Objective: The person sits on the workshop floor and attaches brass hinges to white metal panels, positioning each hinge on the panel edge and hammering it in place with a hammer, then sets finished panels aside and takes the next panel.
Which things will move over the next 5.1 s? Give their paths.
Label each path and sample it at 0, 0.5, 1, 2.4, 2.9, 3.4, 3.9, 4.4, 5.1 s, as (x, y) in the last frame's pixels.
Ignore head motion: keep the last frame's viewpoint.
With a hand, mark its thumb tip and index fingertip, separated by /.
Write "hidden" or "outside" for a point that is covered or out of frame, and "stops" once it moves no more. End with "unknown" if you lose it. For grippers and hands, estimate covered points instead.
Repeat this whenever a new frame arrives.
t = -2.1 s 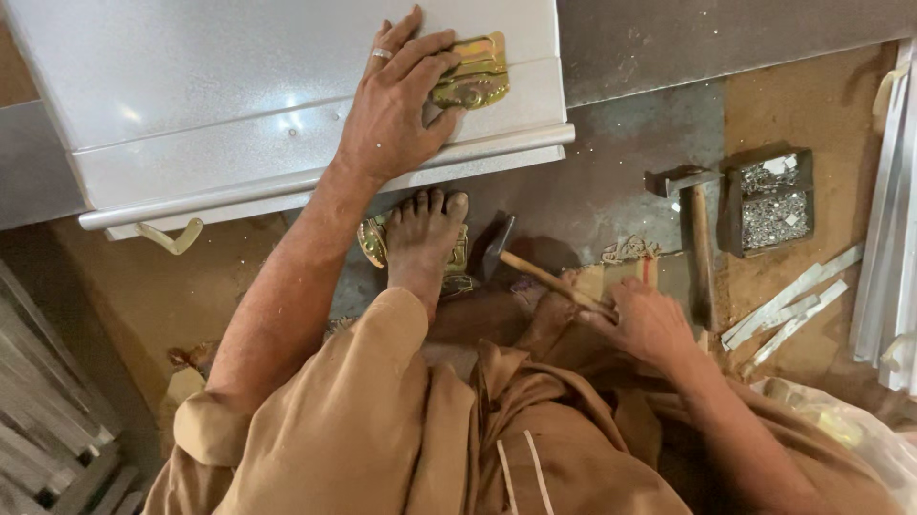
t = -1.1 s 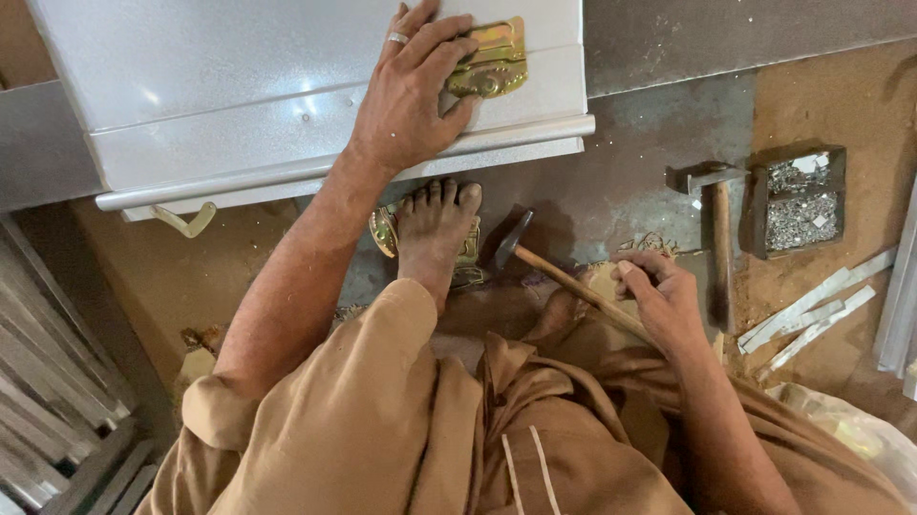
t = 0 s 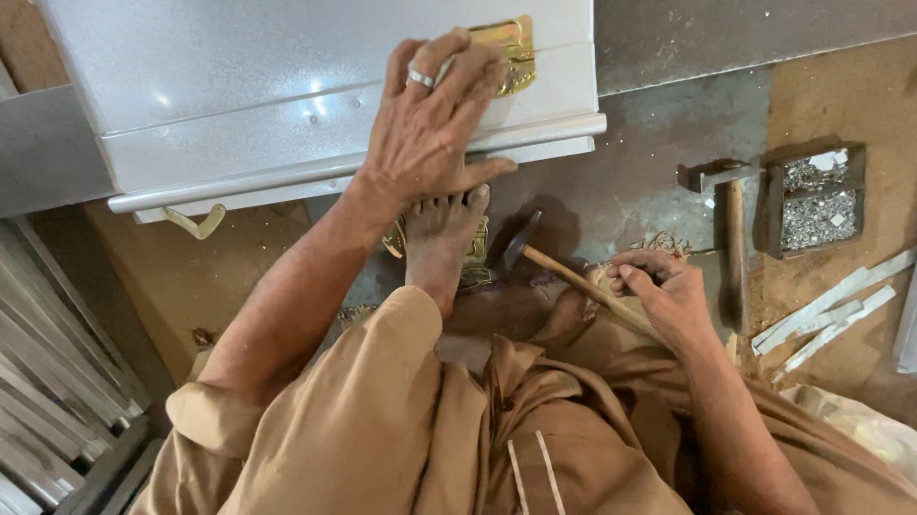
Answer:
wooden-handled cross-peen hammer: (569, 278) (569, 278) (569, 278) (581, 119) (555, 117) (549, 115) (529, 133) (542, 134) (637, 184)
white metal panel: (327, 80) (304, 87) hidden (219, 66) stops
brass hinge: (504, 54) (489, 31) hidden (488, 32) stops
left hand: (503, 170)/(493, 57) (450, 126)/(484, 61) unknown
right hand: (625, 270)/(616, 262) (585, 233)/(582, 227) (514, 75)/(517, 59) (606, 202)/(635, 220) (589, 189)/(622, 213) (590, 189)/(613, 218) (573, 191)/(586, 202) (579, 178)/(583, 209) (628, 248)/(634, 275)

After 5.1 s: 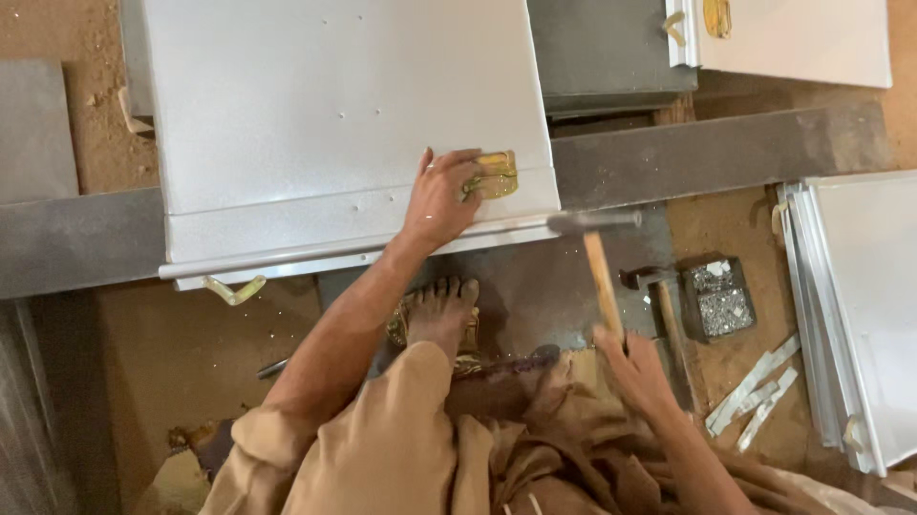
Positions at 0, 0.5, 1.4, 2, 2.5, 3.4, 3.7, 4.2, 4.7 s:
wooden-handled cross-peen hammer: (602, 279) (577, 373) (577, 373) (577, 373) (569, 364) (566, 225) (572, 217) (547, 223) (644, 190)
white metal panel: (350, 126) (350, 126) (350, 126) (359, 156) (399, 188) stops
left hand: (478, 187)/(483, 164) (479, 202)/(475, 177) (466, 250)/(464, 186) (459, 170)/(503, 128) (448, 239)/(471, 207) (506, 243)/(489, 176) (509, 242)/(491, 173) stops
right hand: (600, 334)/(607, 359) (606, 378)/(597, 372) (576, 343)/(572, 339) (513, 201)/(509, 185) (563, 380)/(581, 361) (579, 275)/(595, 277) (576, 266)/(591, 266) (570, 264)/(590, 269) (635, 260)/(627, 270)

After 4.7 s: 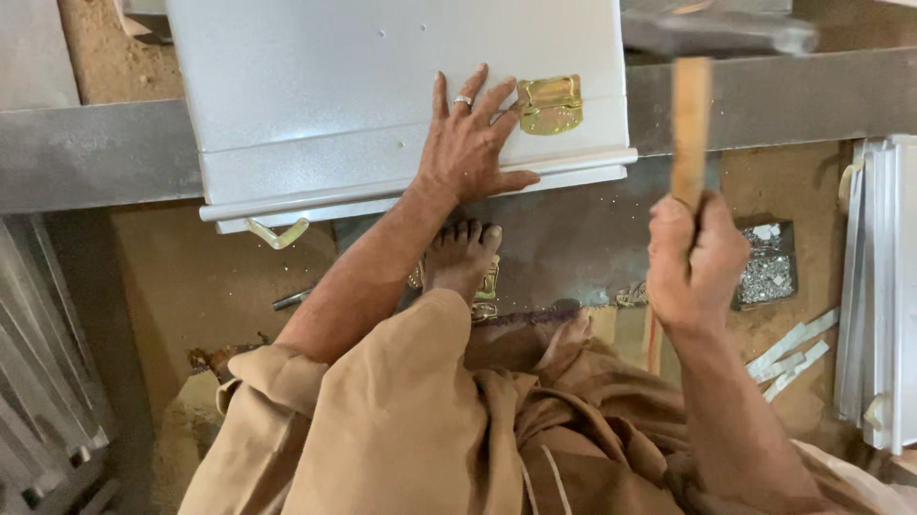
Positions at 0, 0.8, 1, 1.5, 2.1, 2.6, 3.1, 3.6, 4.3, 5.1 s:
wooden-handled cross-peen hammer: (691, 126) (597, 160) (835, 124) (598, 285) (592, 340) (592, 340) (592, 340) (582, 316) (637, 169) (631, 149)
white metal panel: (404, 93) (404, 93) (404, 93) (404, 93) (451, 58) (460, 68) (422, 98) (399, 116) (380, 71) (380, 71)
brass hinge: (550, 104) (550, 104) (550, 104) (550, 104) (586, 94) (567, 111) (550, 127) (534, 141) (542, 140) (542, 140)
left hand: (535, 182)/(518, 100) (534, 185)/(521, 102) (535, 182)/(523, 99) (548, 141)/(526, 77) (549, 183)/(570, 118) (543, 102)/(631, 55) unknown
right hand: (667, 207)/(655, 218) (604, 211)/(617, 227) (716, 215)/(700, 222) (597, 329)/(599, 345) (614, 310)/(606, 302) (586, 184)/(588, 180) (574, 127)/(580, 112) (594, 359)/(608, 348) (655, 233)/(665, 236) (641, 211)/(655, 219)

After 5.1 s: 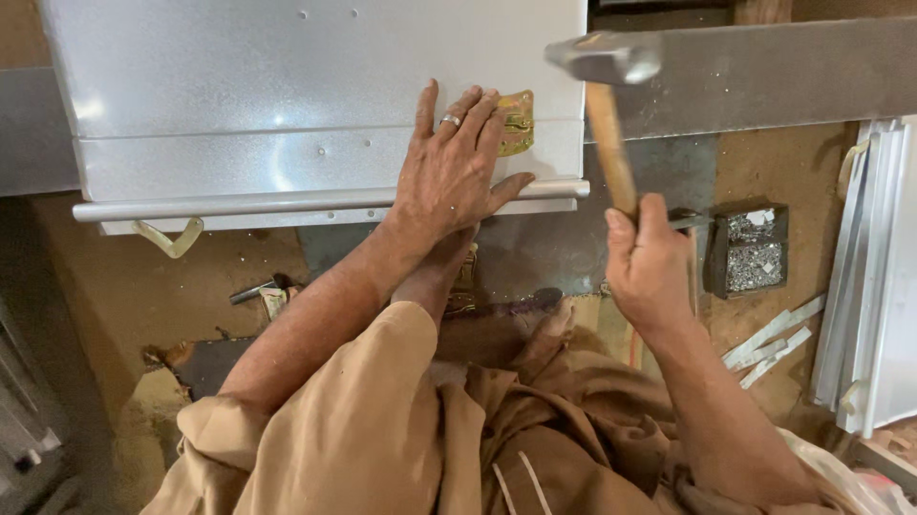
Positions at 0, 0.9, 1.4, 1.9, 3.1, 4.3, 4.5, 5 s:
wooden-handled cross-peen hammer: (609, 140) (902, 54) (634, 198) (566, 318) (566, 318) (602, 146) (608, 135) (642, 135)
white metal panel: (322, 100) (322, 100) (322, 100) (322, 100) hidden (404, 85) stops
left hand: (526, 179)/(494, 110) (521, 181)/(491, 116) (524, 175)/(494, 107) (459, 196)/(495, 162) unknown
right hand: (618, 209)/(633, 217) (794, 218)/(754, 230) (622, 264)/(632, 271) (613, 319)/(605, 304) (550, 120)/(555, 79) (627, 213)/(640, 216) (632, 210)/(646, 210) (638, 207)/(648, 211)

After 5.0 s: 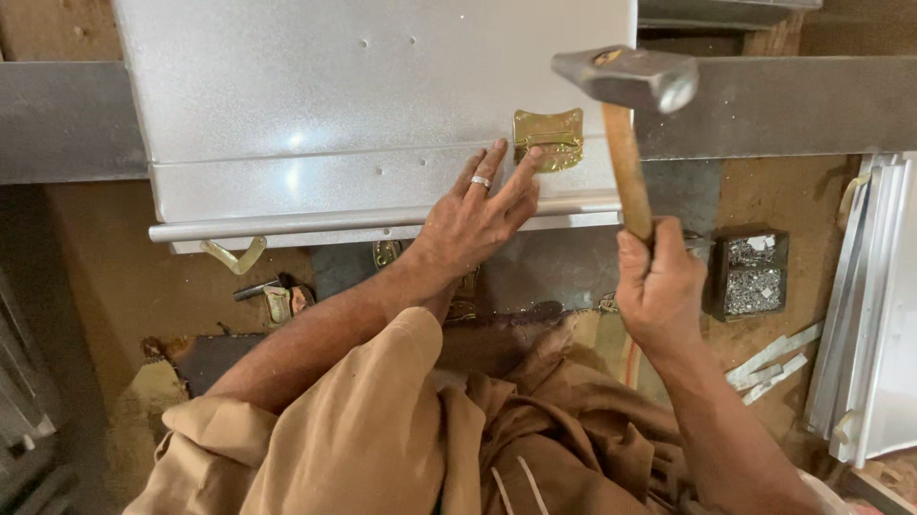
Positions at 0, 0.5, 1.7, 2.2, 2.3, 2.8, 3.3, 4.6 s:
wooden-handled cross-peen hammer: (625, 157) (745, 104) (564, 166) (598, 154) (637, 163) outside (858, 127) (574, 324)
white metal panel: (383, 107) (383, 107) (383, 107) (383, 107) (383, 107) outside outside (589, 0)
brass hinge: (549, 139) (549, 139) (549, 139) (549, 139) (549, 139) (558, 132) (547, 117) outside
left hand: (513, 203)/(525, 183) (507, 200)/(526, 180) (512, 206)/(530, 182) (514, 206)/(533, 179) (515, 205)/(533, 178) (541, 187)/(531, 135) (522, 99)/(503, 79) (474, 90)/(505, 55)
right hand: (618, 227)/(629, 230) (720, 216)/(693, 229) (592, 215)/(606, 214) (600, 220)/(614, 230) (615, 225)/(622, 232) (913, 144)/(875, 178) (730, 141)/(709, 184) (529, 129)/(543, 90)

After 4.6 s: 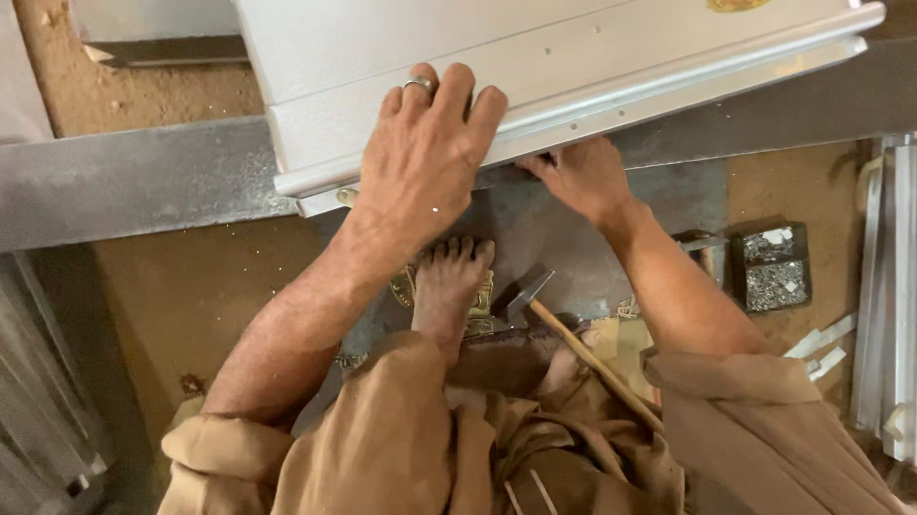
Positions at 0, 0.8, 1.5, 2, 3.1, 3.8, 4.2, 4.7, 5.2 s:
wooden-handled cross-peen hammer: (573, 343) (654, 464) outside outside (593, 346) (585, 336) (584, 336) (582, 333) (579, 329)
white metal panel: (537, 57) (583, 34) stops
brass hinge: (736, 3) (690, 24) stops
brass hinge: hidden hidden hidden hidden (348, 92) (397, 100) (414, 103) stops
left hand: (456, 135)/(480, 103) (472, 292)/(479, 268) (610, 376)/(623, 365) (573, 366)/(587, 349) (325, 97)/(327, 73) (375, 133)/(376, 77) (409, 142)/(400, 96) (411, 136)/(398, 80) (373, 124)/(362, 60)
right hand: (519, 159)/(529, 122) (657, 439)/(670, 424) (687, 476)/(698, 467) (656, 473)/(675, 451) (625, 358)/(632, 349) (625, 364)/(630, 357) (618, 363)/(624, 356) stops

